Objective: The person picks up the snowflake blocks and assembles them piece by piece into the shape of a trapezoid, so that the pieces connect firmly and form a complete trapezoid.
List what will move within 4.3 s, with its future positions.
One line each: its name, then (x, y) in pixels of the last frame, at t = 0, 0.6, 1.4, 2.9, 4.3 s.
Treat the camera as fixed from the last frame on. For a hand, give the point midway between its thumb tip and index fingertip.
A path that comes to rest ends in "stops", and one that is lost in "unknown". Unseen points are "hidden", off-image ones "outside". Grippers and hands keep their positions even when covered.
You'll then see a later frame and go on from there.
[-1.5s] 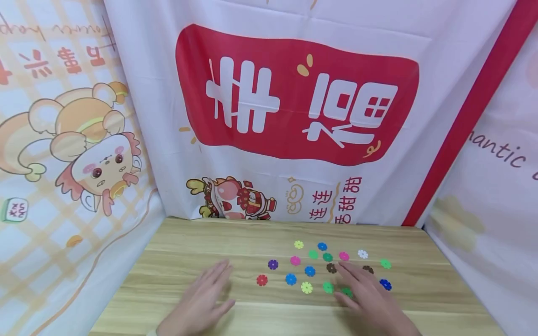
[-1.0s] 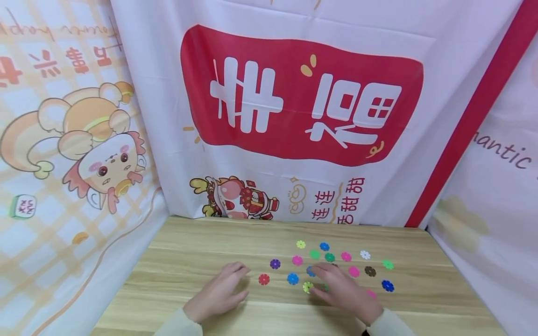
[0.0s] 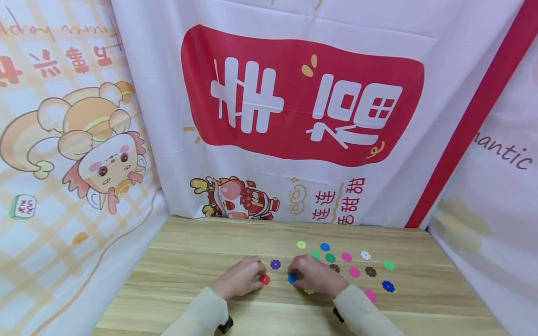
red snowflake block: (264, 279) (266, 279) (266, 282) (273, 284) (283, 301)
blue snowflake block: (293, 277) (291, 277) (299, 275) (285, 282) (290, 293)
left hand: (261, 281) (262, 280) (262, 284) (271, 285) (284, 289)
right hand: (286, 280) (285, 278) (297, 275) (283, 282) (287, 293)

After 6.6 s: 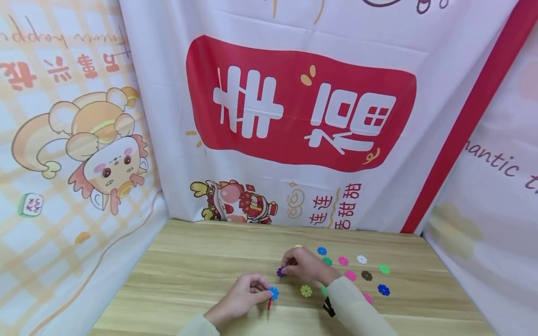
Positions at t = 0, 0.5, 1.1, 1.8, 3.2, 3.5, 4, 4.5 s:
red snowflake block: (269, 303) (273, 302) (276, 302) (276, 303) (278, 315) stops
blue snowflake block: (273, 293) (277, 292) (279, 290) (279, 291) (278, 304) stops
purple snowflake block: (281, 272) (288, 274) (288, 283) (285, 284) (285, 292) (283, 294) stops
left hand: (269, 290) (272, 289) (274, 288) (274, 288) (283, 292) stops
right hand: (278, 269) (286, 274) (286, 282) (283, 282) (284, 289) (292, 277) (290, 262) (289, 265)

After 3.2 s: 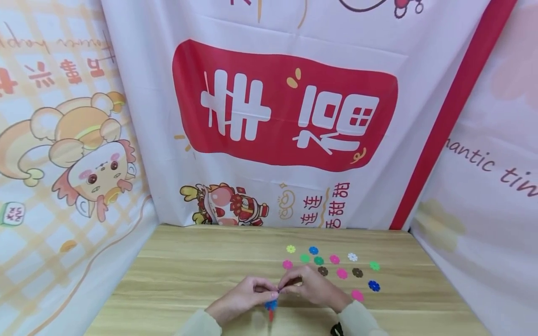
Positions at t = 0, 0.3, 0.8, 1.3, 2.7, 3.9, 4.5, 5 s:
purple snowflake block: (277, 292) (275, 294) (274, 296) (274, 296) (275, 293) (278, 302) (277, 300) (272, 302)
pink snowflake block: (288, 264) (288, 264) (288, 264) (288, 265) (288, 282) (281, 293) (280, 291) (275, 293)
right hand: (276, 289) (284, 277) (282, 262) (281, 265) (285, 281) (277, 290) (288, 271) (288, 250)

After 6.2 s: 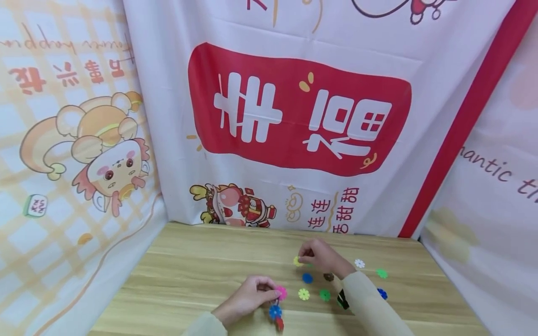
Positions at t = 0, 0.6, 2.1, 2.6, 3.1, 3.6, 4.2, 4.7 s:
red snowflake block: (280, 324) (282, 326) (274, 332) (277, 334) (275, 330) (279, 327) stops
purple snowflake block: (278, 302) (280, 304) (279, 311) (280, 314) (276, 310) stops
pink snowflake block: (281, 293) (283, 294) (285, 304) (285, 307) (281, 302) stops
yellow snowflake block: (298, 260) (294, 281) (289, 294) (291, 295) (285, 290) stops
yellow snowflake block: (303, 294) (303, 294) (303, 294) (303, 294) (303, 294) (303, 294) (301, 288) (293, 279)
right hand: (295, 260) (292, 279) (286, 292) (289, 292) (298, 290) (298, 296) (298, 285) (289, 275)

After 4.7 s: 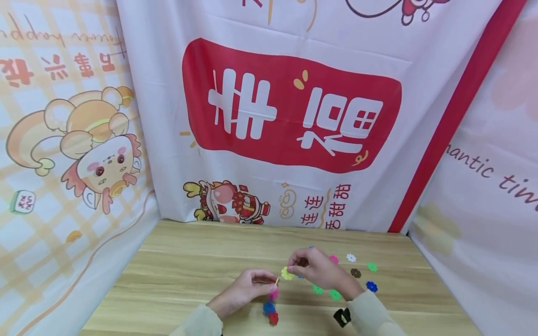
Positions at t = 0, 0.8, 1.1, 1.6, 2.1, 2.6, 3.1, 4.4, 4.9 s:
red snowflake block: (273, 318) (271, 316) (281, 323) (283, 323) (285, 325) (285, 325) (284, 324) hidden hidden
blue snowflake block: (269, 308) (268, 306) (275, 313) (276, 315) (276, 319) (276, 320) (275, 317) (275, 329) (271, 328)
purple snowflake block: (272, 301) (271, 298) (276, 304) (276, 305) (274, 309) (273, 309) (273, 308) (275, 318) (273, 317)
pink snowflake block: (274, 294) (276, 292) (278, 295) (276, 296) (271, 298) (270, 300) (270, 299) (274, 306) (275, 306)
yellow snowflake block: (277, 282) (278, 283) (279, 285) (277, 288) (270, 289) (268, 290) (269, 288) (274, 294) (275, 296)
yellow snowflake block: (288, 273) (283, 276) (283, 279) (280, 279) (270, 280) (268, 281) (270, 278) (276, 284) (278, 285)
blue snowflake block: (302, 274) (302, 274) (302, 274) (302, 274) (302, 274) (300, 274) (302, 273) (282, 278) (283, 278)
right hand: (283, 270) (278, 274) (278, 274) (286, 269) (297, 270) (294, 273) (298, 269) (281, 274) (281, 276)

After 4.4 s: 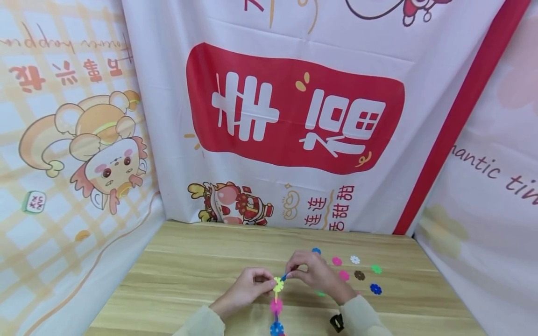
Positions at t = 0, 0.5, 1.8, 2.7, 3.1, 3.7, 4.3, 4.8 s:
purple snowflake block: (277, 318) (275, 318) (281, 322) stops
pink snowflake block: (277, 306) (277, 307) (280, 312) stops
yellow snowflake block: (277, 295) (277, 296) (279, 303) stops
yellow snowflake block: (277, 285) (280, 285) (279, 293) (279, 296) stops
blue snowflake block: (283, 278) (285, 279) (285, 282) (286, 284) stops
green snowflake block: (321, 293) (321, 293) (321, 293) (320, 288) (308, 277) (296, 278) (293, 281) (292, 281)
left hand: (273, 282) (276, 282) (283, 282) (283, 283) stops
right hand: (283, 275) (283, 277) (312, 282) (314, 286) (304, 275) (292, 276) (289, 278) (287, 278)

